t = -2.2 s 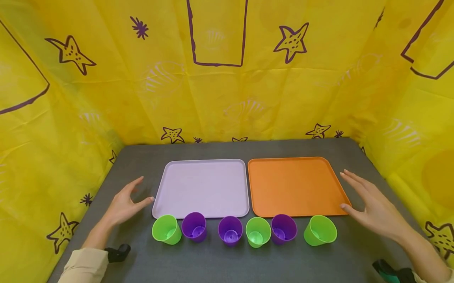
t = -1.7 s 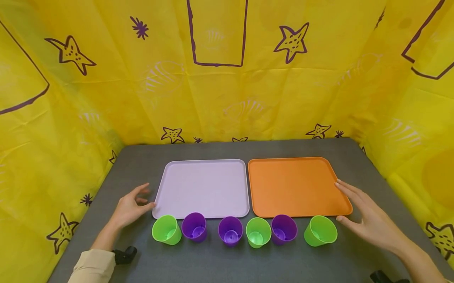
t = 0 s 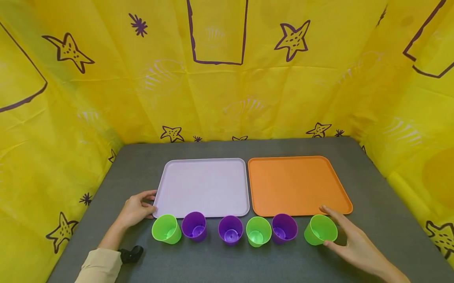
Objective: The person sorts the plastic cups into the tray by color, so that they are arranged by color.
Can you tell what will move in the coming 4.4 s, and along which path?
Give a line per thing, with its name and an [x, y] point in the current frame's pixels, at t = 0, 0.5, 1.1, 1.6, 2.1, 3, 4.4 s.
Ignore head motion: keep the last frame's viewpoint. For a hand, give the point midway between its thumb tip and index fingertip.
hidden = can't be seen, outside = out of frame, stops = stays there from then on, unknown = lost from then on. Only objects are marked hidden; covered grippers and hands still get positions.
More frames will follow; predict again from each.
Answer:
green plastic cup: [321, 230] [320, 230] [323, 217] [309, 198] [289, 182] [245, 166] [186, 174]
right hand: [323, 228] [321, 230] [324, 217] [310, 197] [287, 180] [241, 164] [180, 169]

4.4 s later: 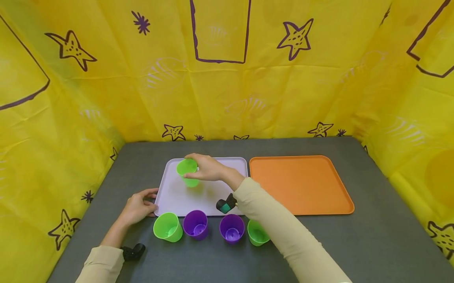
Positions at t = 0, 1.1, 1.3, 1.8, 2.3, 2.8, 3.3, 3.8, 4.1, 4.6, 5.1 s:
green plastic cup: [188, 172] [176, 179] stops
green plastic cup: [168, 227] [168, 227] [168, 227] [168, 227] [168, 227] [168, 227] [168, 227] [168, 227] [167, 229] [162, 225] [166, 204]
right hand: [181, 168] [168, 175] [167, 175] [166, 173] [157, 175] [151, 207] [157, 224] [157, 231] [158, 231] [154, 228] [159, 207]

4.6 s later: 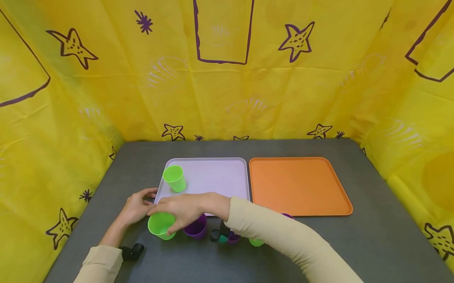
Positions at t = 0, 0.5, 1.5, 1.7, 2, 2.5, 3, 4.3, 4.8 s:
green plastic cup: [162, 225] [166, 204] [196, 182] [199, 181] [201, 179] stops
right hand: [154, 227] [159, 207] [189, 180] [192, 178] [195, 176] [196, 175] [196, 175] [212, 172] [229, 189]

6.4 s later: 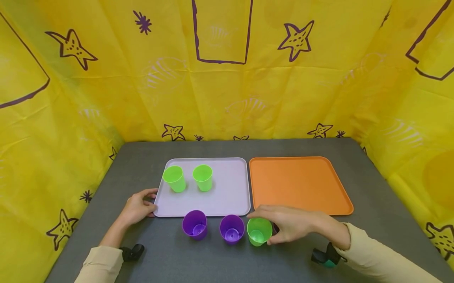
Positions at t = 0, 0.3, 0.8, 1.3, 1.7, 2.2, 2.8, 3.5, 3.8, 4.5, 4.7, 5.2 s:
green plastic cup: [259, 231] [260, 224] [256, 206] [247, 189] [241, 181] [234, 180] stops
right hand: [255, 232] [255, 225] [253, 207] [244, 188] [237, 180] [230, 178] [227, 175] [230, 171] [237, 169] [274, 160] [288, 160] [321, 166]

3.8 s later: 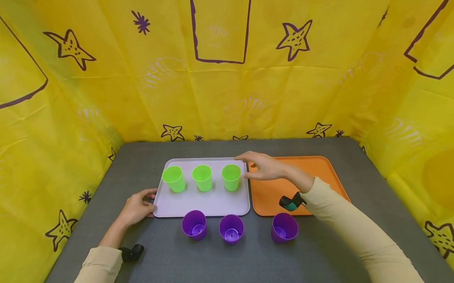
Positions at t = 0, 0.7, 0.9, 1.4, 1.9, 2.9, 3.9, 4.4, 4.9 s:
right hand: [237, 169] [273, 160] [287, 160] [320, 166] [343, 175] [347, 195] [346, 199] stops

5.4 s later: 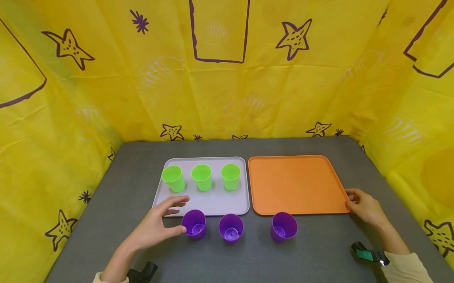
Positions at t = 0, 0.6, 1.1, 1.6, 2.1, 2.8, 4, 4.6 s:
purple plastic cup: [194, 224] [194, 224] [194, 225] [195, 213] [209, 195] [243, 174] [270, 174] [270, 176]
left hand: [183, 215] [194, 225] [194, 225] [196, 215] [210, 198] [246, 176] [271, 173] [270, 175]

